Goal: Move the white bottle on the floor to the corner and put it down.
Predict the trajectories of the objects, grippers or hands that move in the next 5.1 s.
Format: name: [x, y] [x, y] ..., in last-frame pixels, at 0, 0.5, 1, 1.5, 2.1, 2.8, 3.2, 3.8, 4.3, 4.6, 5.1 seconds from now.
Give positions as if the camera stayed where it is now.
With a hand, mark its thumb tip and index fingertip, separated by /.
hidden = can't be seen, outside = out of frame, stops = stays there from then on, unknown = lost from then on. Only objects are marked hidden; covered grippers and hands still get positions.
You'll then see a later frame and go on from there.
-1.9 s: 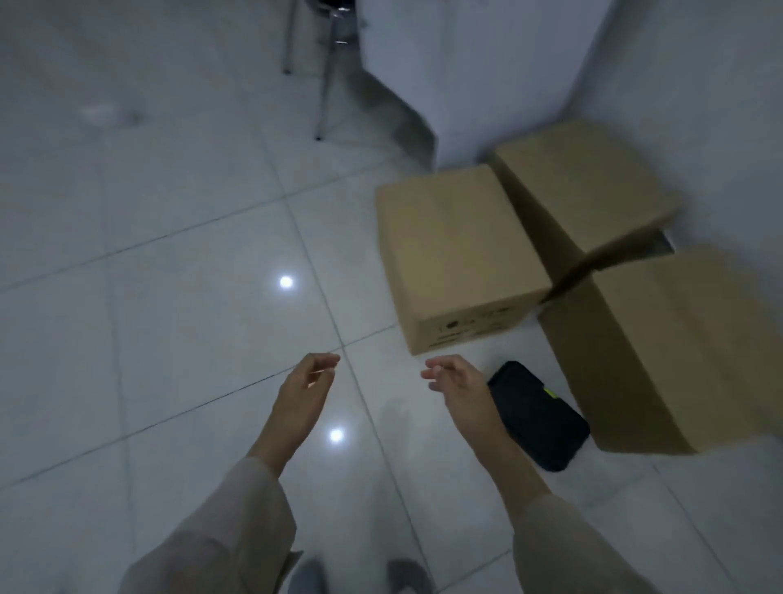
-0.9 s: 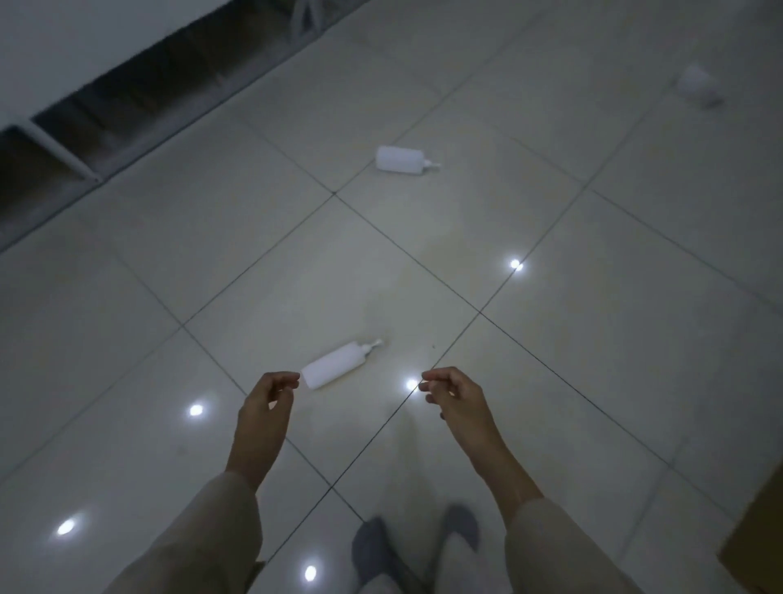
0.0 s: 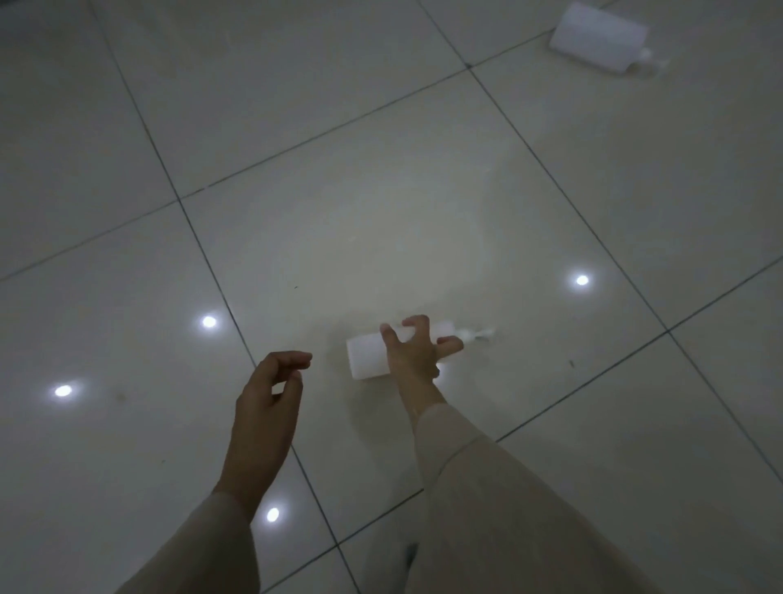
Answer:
white pump bottle: [398, 350] [540, 486] hidden hidden hidden hidden outside hidden hidden hidden hidden
left hand: [295, 371]/[312, 360] [435, 432]/[446, 407] unknown
right hand: [387, 331]/[406, 328] [526, 497]/[567, 474] unknown

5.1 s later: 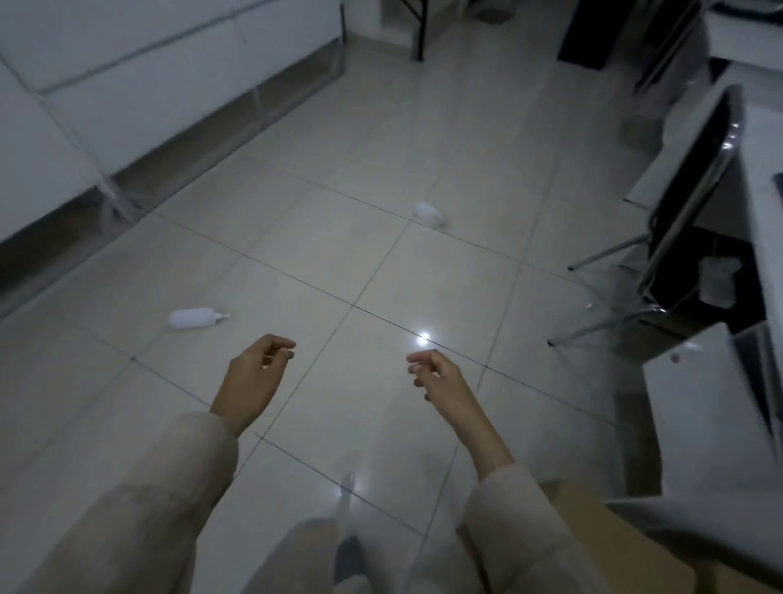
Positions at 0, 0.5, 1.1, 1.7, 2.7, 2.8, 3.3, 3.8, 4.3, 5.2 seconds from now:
white pump bottle: [428, 214] [428, 214] [428, 214] [428, 214] [392, 217] [371, 210] [304, 194] [219, 233] [163, 278] [190, 331]
left hand: [285, 349]/[297, 346] [278, 201]/[288, 200] [339, 112]/[346, 112] [377, 124]/[382, 123] [370, 206]/[372, 202] [366, 204]/[364, 199] [313, 204]/[297, 194] [229, 226]/[212, 238] [170, 268]/[158, 285] [191, 319]/[190, 337]
right hand: [414, 369]/[406, 365] [389, 210]/[381, 205] [416, 129]/[411, 125] [427, 158]/[426, 153] [397, 221]/[397, 212] [383, 216]/[378, 206] [316, 192]/[297, 183] [242, 202]/[223, 201] [203, 253]/[188, 265] [201, 312]/[182, 317]

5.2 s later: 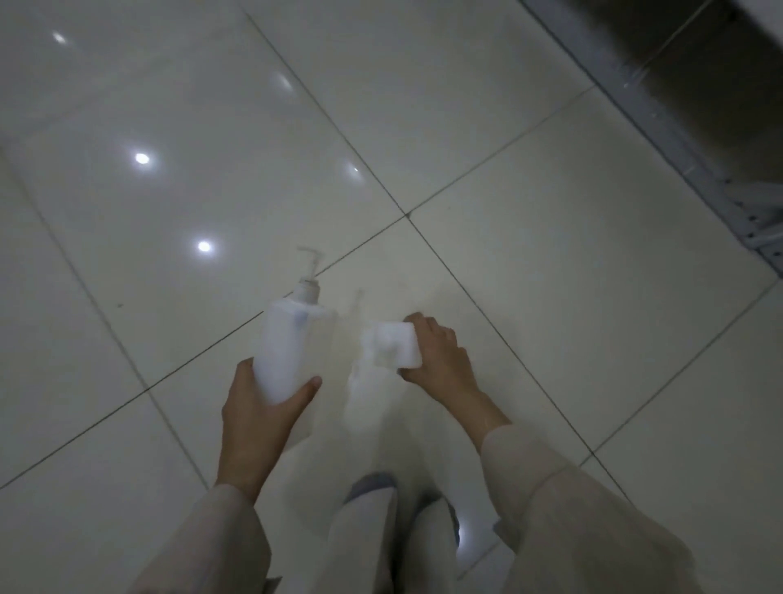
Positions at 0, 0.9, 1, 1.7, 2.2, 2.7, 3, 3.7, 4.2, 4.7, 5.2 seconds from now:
white pump bottle: [291, 361] hidden hidden hidden hidden hidden hidden hidden outside outside outside
white pump bottle: [389, 349] hidden hidden hidden hidden hidden hidden hidden outside outside outside

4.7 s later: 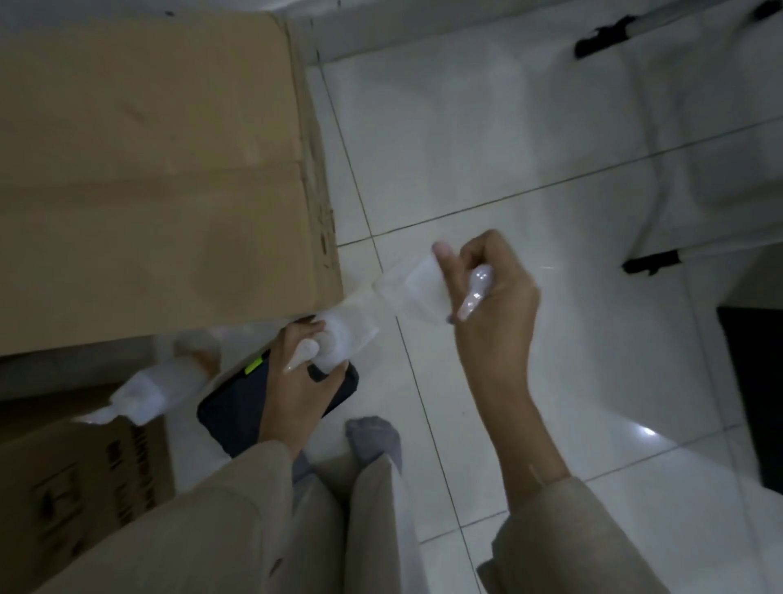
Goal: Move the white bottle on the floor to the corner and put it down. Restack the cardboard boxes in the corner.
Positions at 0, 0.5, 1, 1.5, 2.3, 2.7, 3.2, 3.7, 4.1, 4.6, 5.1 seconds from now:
white pump bottle: [418, 288] [386, 302] [380, 295] [383, 294] [383, 294] [383, 294] [383, 294] [383, 294] [383, 294] hidden hidden
taped cardboard box: [73, 490] [73, 490] [73, 490] [73, 490] [73, 490] outside outside hidden hidden hidden hidden
left hand: [350, 360]/[332, 326] [357, 348]/[350, 308] [309, 367]/[288, 328] outside outside outside outside unknown
right hand: [436, 257]/[451, 283] [409, 315]/[393, 304] [385, 326]/[376, 271] outside outside outside outside unknown

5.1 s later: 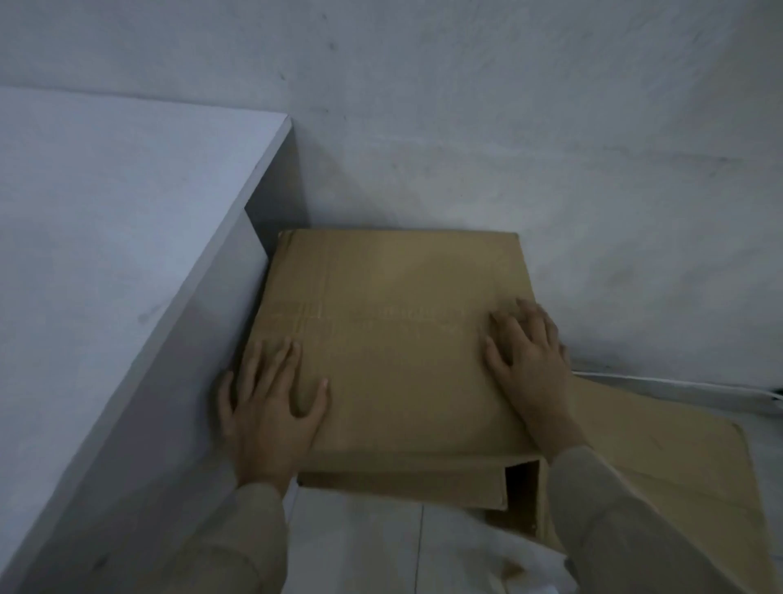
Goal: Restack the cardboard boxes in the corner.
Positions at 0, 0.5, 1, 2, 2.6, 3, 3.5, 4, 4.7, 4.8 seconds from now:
taped cardboard box: [391, 349] [383, 373] [393, 402] [376, 340] [388, 338] [389, 340] [391, 331] [380, 331] [450, 359] [450, 359]
taped cardboard box: [667, 478] [667, 478] [667, 478] [667, 478] [667, 478] [667, 478] [667, 478] [667, 478] [667, 478] [608, 490]
left hand: [326, 380]/[299, 346] [288, 406]/[314, 401] [333, 459]/[301, 422] [320, 467]/[283, 443] [311, 461]/[289, 434] [322, 458]/[311, 449] [310, 453]/[295, 430] [318, 458]/[296, 448] [570, 509]/[554, 465] [580, 515]/[554, 455]
right hand: [485, 342]/[493, 321] [477, 365]/[487, 336] [433, 461]/[463, 430] [466, 480]/[485, 450] [459, 475]/[481, 456] [453, 484]/[480, 472] [472, 476]/[479, 461] [475, 480]/[477, 463] [726, 574]/[753, 560] [719, 560]/[752, 553]

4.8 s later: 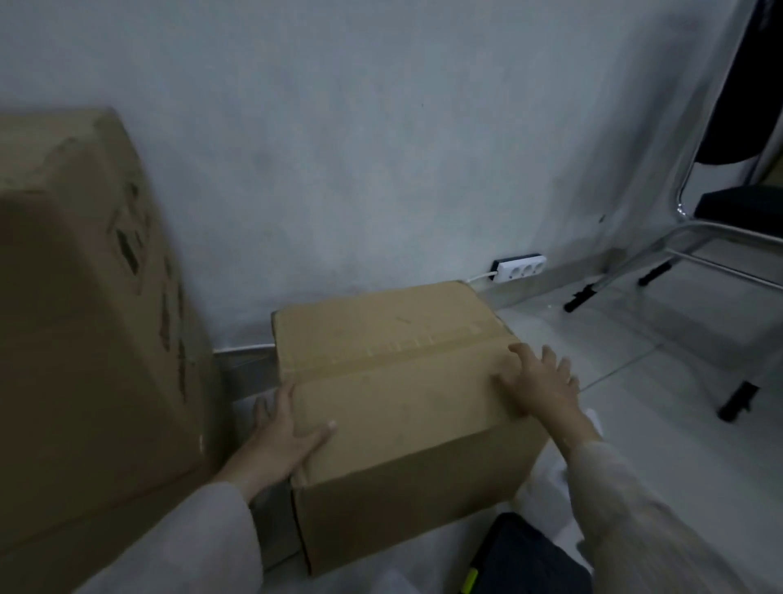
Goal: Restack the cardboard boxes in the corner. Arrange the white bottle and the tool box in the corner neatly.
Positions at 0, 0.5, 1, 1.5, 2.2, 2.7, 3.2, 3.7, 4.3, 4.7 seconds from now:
taped cardboard box: [410, 410] [400, 405] [408, 283] outside hidden hidden hidden hidden hidden hidden
left hand: [339, 416]/[296, 377] [331, 418]/[304, 389] [332, 290]/[269, 249] unknown
right hand: [490, 373]/[510, 353] [494, 361]/[530, 349] [550, 242]/[587, 226] outside unknown

